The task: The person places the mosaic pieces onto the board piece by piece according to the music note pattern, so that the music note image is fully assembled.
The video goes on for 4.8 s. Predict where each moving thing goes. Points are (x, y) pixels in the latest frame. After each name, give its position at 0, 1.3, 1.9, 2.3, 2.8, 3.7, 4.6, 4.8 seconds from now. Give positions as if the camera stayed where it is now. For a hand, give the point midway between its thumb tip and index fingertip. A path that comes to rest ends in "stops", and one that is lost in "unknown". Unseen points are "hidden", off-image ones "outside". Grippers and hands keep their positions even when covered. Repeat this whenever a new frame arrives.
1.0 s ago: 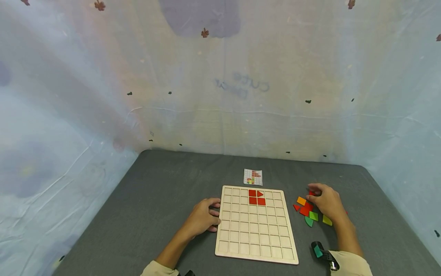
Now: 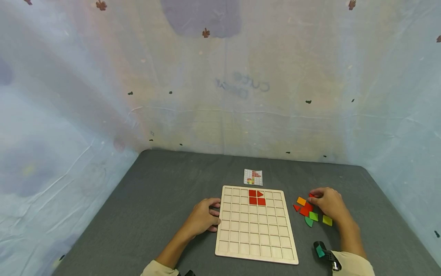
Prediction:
red triangle tile: (311, 195) (285, 193) (272, 197) (269, 201) stops
right hand: (308, 198) (280, 197) (268, 201) (267, 202) (268, 204) (280, 194) (310, 191) (315, 192)

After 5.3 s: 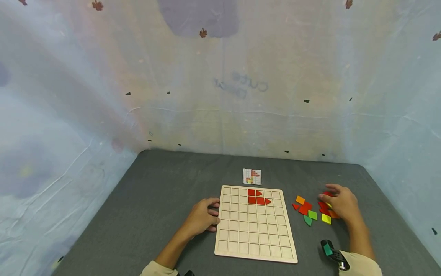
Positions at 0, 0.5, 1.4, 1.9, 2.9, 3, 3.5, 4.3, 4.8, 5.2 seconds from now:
red square tile: (327, 194) (320, 194) (313, 193) (312, 193) (284, 190) (281, 191) (269, 195) (255, 205) (254, 208) (252, 208)
right hand: (322, 192) (317, 193) (313, 195) (312, 195) (282, 193) (279, 194) (267, 197) (254, 207) (252, 210) (251, 211)

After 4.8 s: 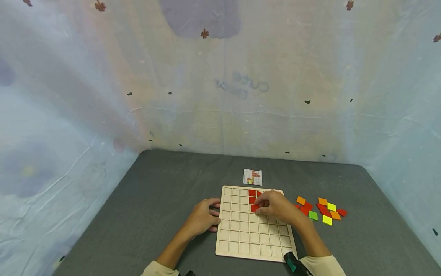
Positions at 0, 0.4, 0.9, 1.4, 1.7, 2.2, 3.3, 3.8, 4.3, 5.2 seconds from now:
red square tile: (309, 206) (309, 206) (309, 206) (309, 206) (309, 206) (309, 206) (308, 206) (308, 204) (307, 201) (279, 200)
right hand: (252, 210) (251, 211) (260, 205) (278, 198) (287, 197) (303, 198) (306, 208) (308, 206) (307, 203) (278, 204)

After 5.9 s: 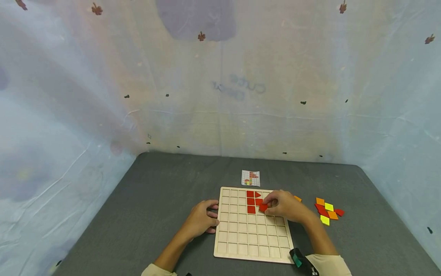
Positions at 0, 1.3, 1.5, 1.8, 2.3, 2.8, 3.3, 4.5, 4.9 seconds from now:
right hand: (261, 211) (260, 212) (264, 209) (275, 203) (291, 201) (298, 207) (299, 209) stops

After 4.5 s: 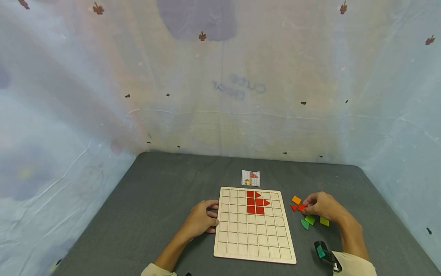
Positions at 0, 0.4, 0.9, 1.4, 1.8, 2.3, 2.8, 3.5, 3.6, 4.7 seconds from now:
red square tile: (302, 208) (302, 207) (298, 203) (284, 205) (276, 207) (270, 209) stops
right hand: (302, 211) (302, 211) (297, 207) (282, 208) (274, 211) (267, 213) (269, 213) (288, 206) (289, 206) (291, 210)

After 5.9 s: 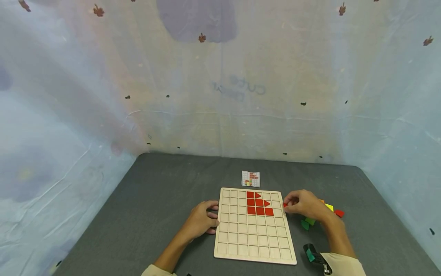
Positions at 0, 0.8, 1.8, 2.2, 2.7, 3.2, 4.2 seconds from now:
red triangle tile: (285, 205) (276, 211) stops
right hand: (282, 210) (273, 215) (275, 212) (278, 205) (296, 201) (312, 200) (321, 204)

